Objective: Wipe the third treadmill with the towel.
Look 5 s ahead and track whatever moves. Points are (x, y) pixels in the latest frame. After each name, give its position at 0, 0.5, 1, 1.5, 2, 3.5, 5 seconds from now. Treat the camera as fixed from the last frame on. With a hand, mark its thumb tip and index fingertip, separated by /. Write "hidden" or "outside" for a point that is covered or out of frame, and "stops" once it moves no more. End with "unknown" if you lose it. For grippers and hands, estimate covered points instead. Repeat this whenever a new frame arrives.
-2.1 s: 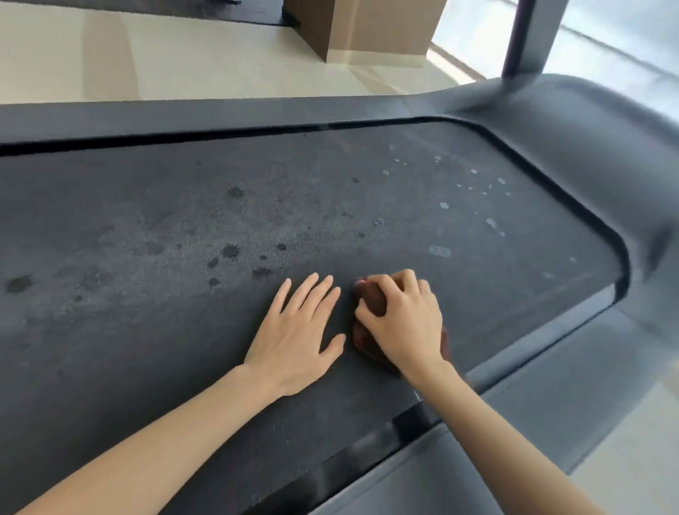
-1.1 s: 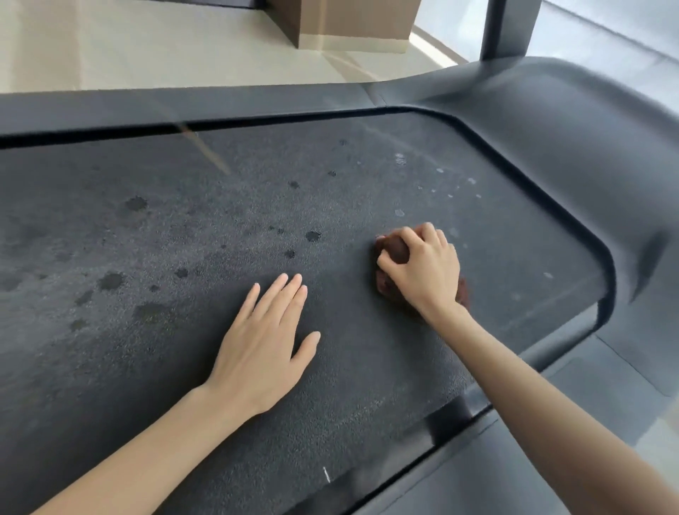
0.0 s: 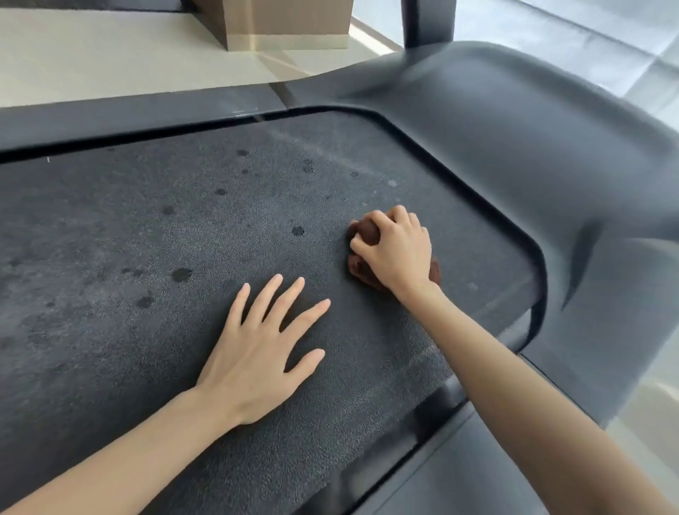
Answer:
brown towel: (382, 255) (466, 284) (426, 239) (319, 296) (7, 446) hidden hidden
left hand: (319, 351)/(320, 304) (393, 337)/(397, 285) (390, 329)/(388, 279) (159, 429)/(158, 359) outside unknown
right hand: (356, 234)/(367, 225) (444, 260)/(452, 249) (405, 221)/(417, 216) (279, 286)/(289, 267) outside unknown

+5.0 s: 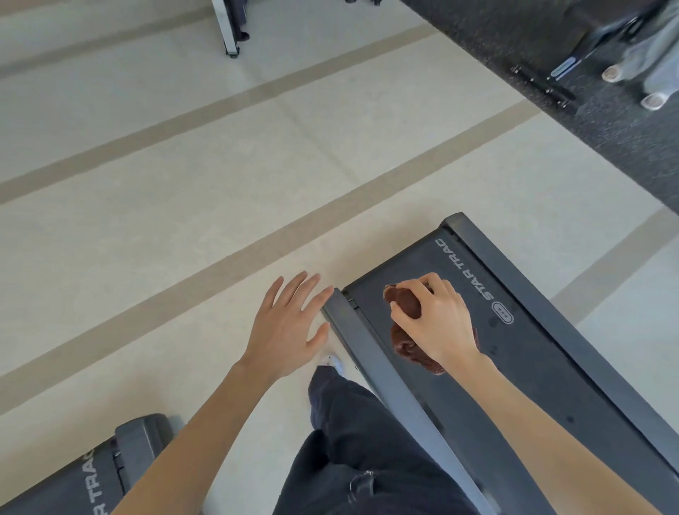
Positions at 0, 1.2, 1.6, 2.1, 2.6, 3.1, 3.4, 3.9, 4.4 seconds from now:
brown towel: (419, 329) (291, 145) (308, 114) (358, 68) (375, 37) (396, 37) (436, 56) (486, 72) (542, 60)
left hand: (323, 321)/(326, 291) (235, 114)/(255, 101) (266, 85)/(285, 77) (333, 39)/(353, 36) (379, 1)/(396, 6) (422, 18)/(437, 23) (467, 34)/(482, 39) (530, 60)/(541, 66) (604, 60)/(611, 68)
right hand: (395, 304)/(401, 291) (289, 127)/(300, 123) (311, 99)/(322, 98) (367, 55)/(377, 57) (391, 30)/(399, 33) (416, 35)/(422, 40) (455, 56)/(460, 61) (506, 77)/(511, 82) (558, 68)/(560, 74)

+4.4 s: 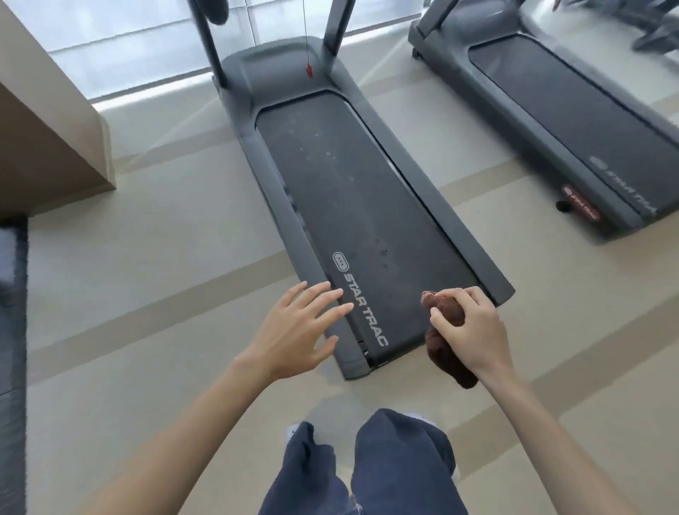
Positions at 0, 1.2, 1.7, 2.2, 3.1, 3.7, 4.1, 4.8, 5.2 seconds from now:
brown towel: (451, 338) (384, 269) (379, 291) (382, 316) (414, 293) (379, 319) (408, 319) (388, 296) (355, 297)
left hand: (334, 338)/(346, 306) (325, 234)/(346, 222) (330, 257)/(345, 251) (357, 293)/(368, 288) (364, 300)/(376, 293) (364, 299)/(376, 292) (364, 298)/(376, 292) (357, 283)/(366, 282) (326, 263)/(331, 255)
right hand: (433, 313)/(435, 301) (381, 248)/(390, 241) (381, 275)/(387, 271) (383, 305)/(389, 304) (412, 280)/(419, 281) (376, 310)/(379, 307) (406, 307)/(414, 308) (388, 282)/(395, 284) (349, 287)/(353, 285)

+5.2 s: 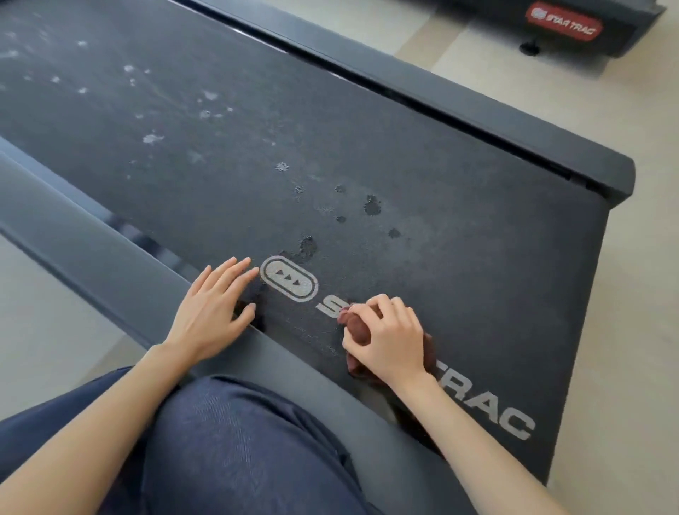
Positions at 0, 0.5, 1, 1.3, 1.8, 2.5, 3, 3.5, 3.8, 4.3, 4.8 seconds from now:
brown towel: (380, 345) (307, 322) (289, 303) (264, 291) (307, 223) (378, 241) (333, 207) (311, 172) (315, 171) (347, 250) (301, 236)
left hand: (254, 303)/(255, 272) (213, 274)/(218, 248) (203, 270)/(218, 245) (202, 268)/(217, 244) (238, 240)/(234, 208) (282, 230)/(244, 203) (285, 232)/(245, 212) (284, 233)/(245, 214) (283, 236)/(246, 215) (274, 231)/(247, 213) (161, 245)/(156, 219)
right hand: (351, 329)/(356, 315) (276, 317)/(282, 301) (261, 313)/(258, 296) (227, 292)/(230, 281) (284, 213)/(287, 204) (359, 228)/(365, 218) (310, 197)/(318, 188) (287, 158)/(296, 150) (292, 158)/(297, 149) (327, 256)/(324, 236) (273, 222)/(286, 209)

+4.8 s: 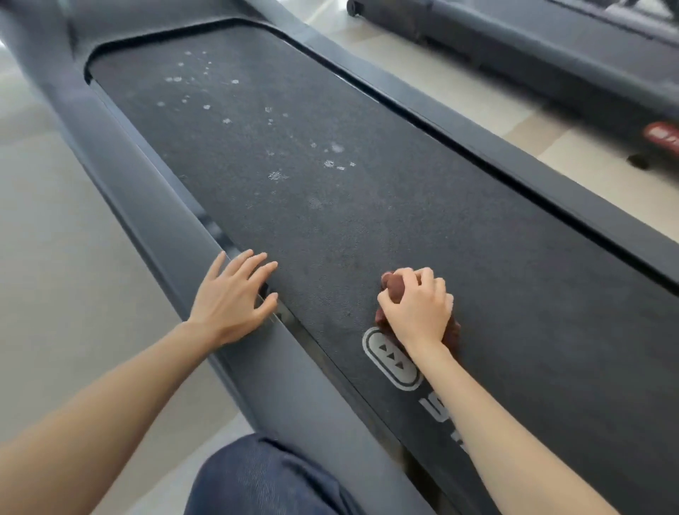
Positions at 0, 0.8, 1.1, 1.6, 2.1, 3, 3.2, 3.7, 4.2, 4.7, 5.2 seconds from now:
brown towel: (410, 312) (318, 314) (309, 302) (326, 271) (387, 211) (366, 183) (321, 233) (362, 163) (353, 153) (297, 193) (291, 175)
left hand: (277, 289)/(273, 259) (250, 243)/(249, 215) (249, 243)/(249, 216) (246, 241)/(248, 216) (268, 228)/(279, 204) (268, 234)/(279, 211) (267, 234)/(278, 212) (263, 225)/(279, 211) (238, 205)/(240, 178) stops
right hand: (384, 290)/(399, 279) (295, 303)/(300, 289) (285, 283)/(295, 275) (307, 253)/(318, 245) (371, 189)/(383, 187) (349, 162)/(361, 161) (303, 224)/(310, 216) (348, 143)/(362, 145) (339, 135)/(350, 133) (280, 192)/(280, 183) (270, 162)/(279, 158)

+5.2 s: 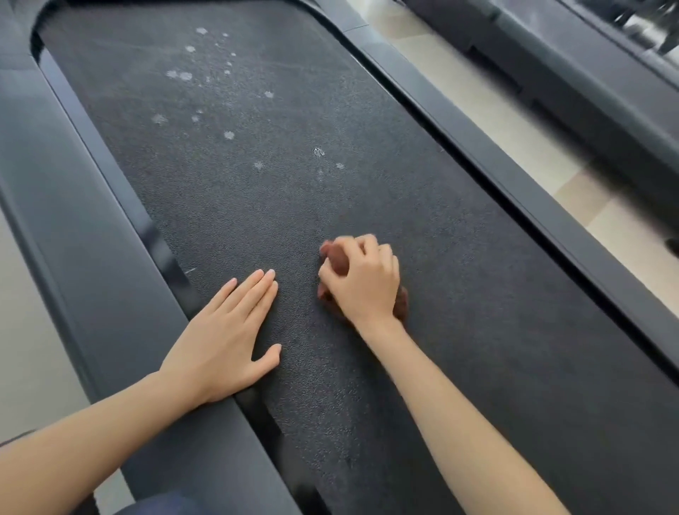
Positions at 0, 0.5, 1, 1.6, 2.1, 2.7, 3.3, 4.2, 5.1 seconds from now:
brown towel: (354, 284) (344, 300) (386, 473) (335, 422) (258, 282) (245, 239) (308, 247) (362, 220) (306, 150)
left hand: (281, 345)/(274, 284) (284, 347)/(277, 281) (283, 348)/(276, 281) (183, 278)/(179, 223) (173, 272)/(168, 223) (170, 269)/(166, 221) (193, 237)/(203, 203) (203, 214)/(242, 203) (206, 225)/(244, 205)
right hand: (327, 261)/(338, 250) (316, 279)/(325, 265) (351, 461)/(354, 432) (298, 412)/(303, 386) (222, 268)/(233, 252) (210, 219)/(227, 209) (283, 221)/(296, 214) (359, 190)/(380, 197) (289, 128)/(302, 122)

